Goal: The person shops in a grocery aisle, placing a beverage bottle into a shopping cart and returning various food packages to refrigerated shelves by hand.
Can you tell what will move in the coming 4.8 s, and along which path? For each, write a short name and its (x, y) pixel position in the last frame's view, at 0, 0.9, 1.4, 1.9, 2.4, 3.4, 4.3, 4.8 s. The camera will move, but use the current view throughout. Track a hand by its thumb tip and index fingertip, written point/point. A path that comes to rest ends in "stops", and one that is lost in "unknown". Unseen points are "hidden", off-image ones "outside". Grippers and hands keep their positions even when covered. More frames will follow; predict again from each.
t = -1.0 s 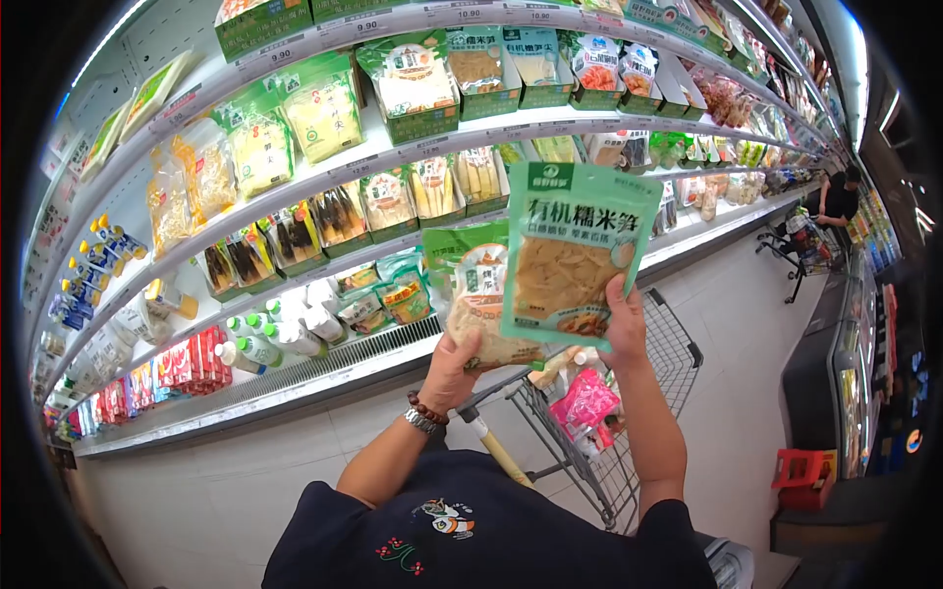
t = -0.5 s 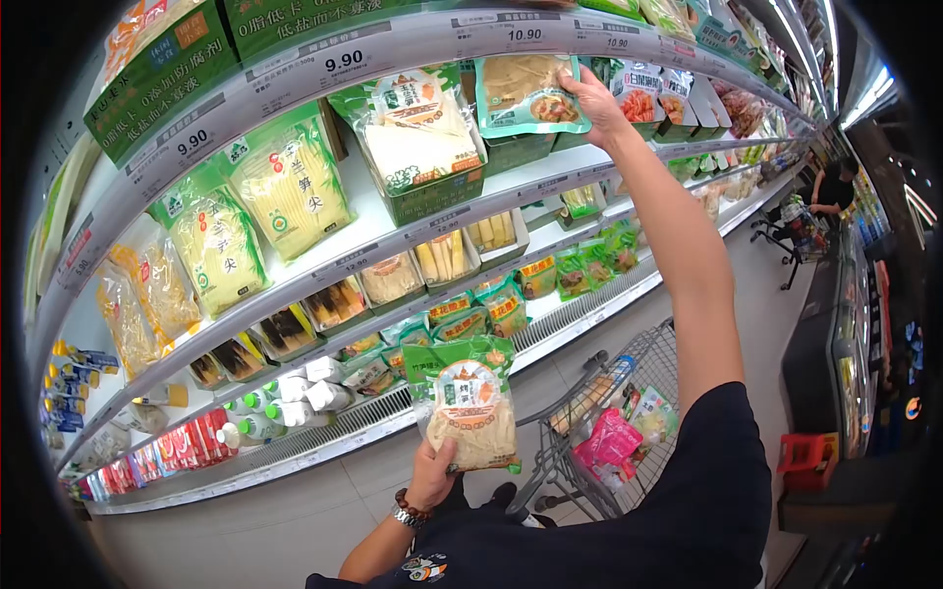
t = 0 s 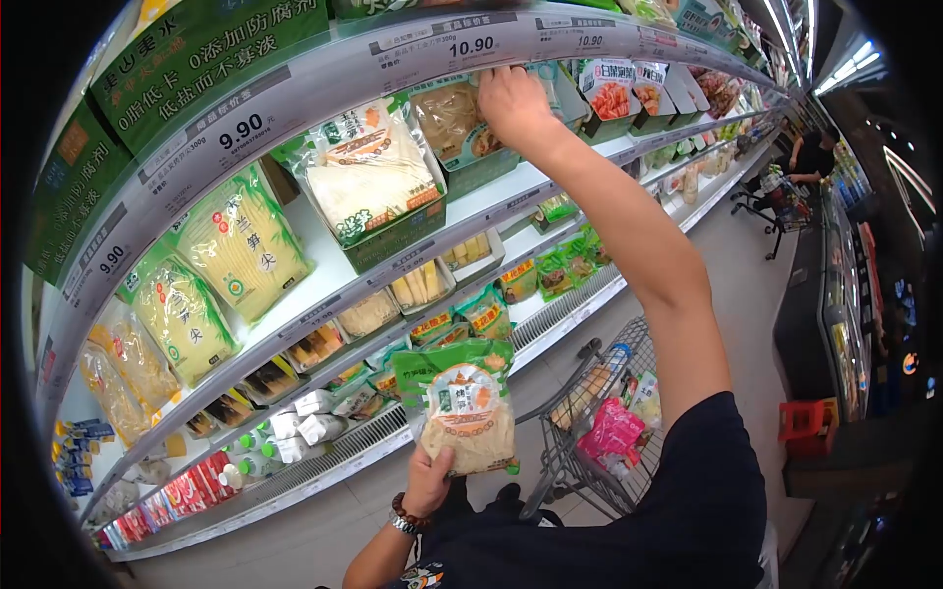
green-topped bamboo shoot pouch with round white and orange label: (461, 406) (666, 430) (652, 454) (693, 391) (691, 375) (706, 361) (742, 361) (758, 373)
light green pouch of pale yellow bamboo tips: (645, 401) (645, 401) (645, 401) (645, 401) (645, 401) (673, 369) (722, 396) (686, 377)
left hand: (448, 449)/(446, 419) (662, 477)/(647, 442) (654, 478)/(638, 463) (695, 409)/(682, 403) (693, 399)/(675, 387) (706, 387)/(688, 369) (738, 439)/(732, 405) (729, 438)/(720, 413)
right hand: (483, 104)/(492, 88) (688, 444)/(674, 433) (670, 458)/(669, 455) (708, 382)/(709, 375) (680, 379)/(685, 371) (701, 357)/(701, 357) (770, 386)/(768, 358) (749, 404)/(732, 389)

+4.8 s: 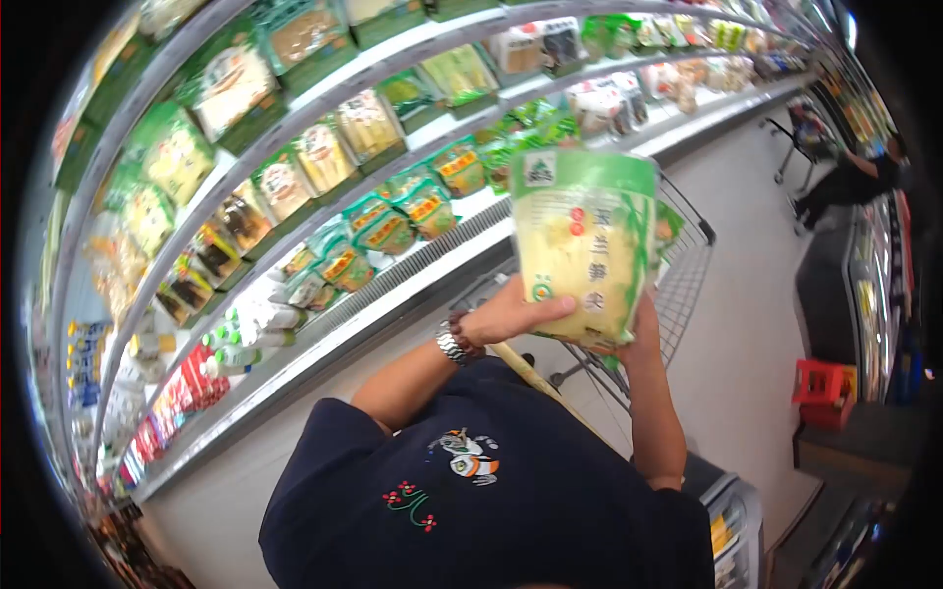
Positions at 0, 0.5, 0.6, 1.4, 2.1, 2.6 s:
green-topped bamboo shoot pouch with round white and orange label: (665, 236) (517, 273) (489, 271) (419, 242) (456, 241) (558, 257)
light green pouch of pale yellow bamboo tips: (582, 247) (274, 183) (211, 170) (191, 154) (185, 153) (180, 151)
left hand: (570, 306)/(579, 276) (249, 230)/(240, 209) (198, 210)/(186, 198) (187, 169)/(177, 148) (191, 173)/(181, 148) (200, 158)/(183, 138)
right hand: (646, 278)/(627, 258) (540, 284)/(523, 267) (509, 280)/(492, 265) (431, 248)/(430, 233) (477, 242)/(468, 222) (583, 270)/(568, 253)

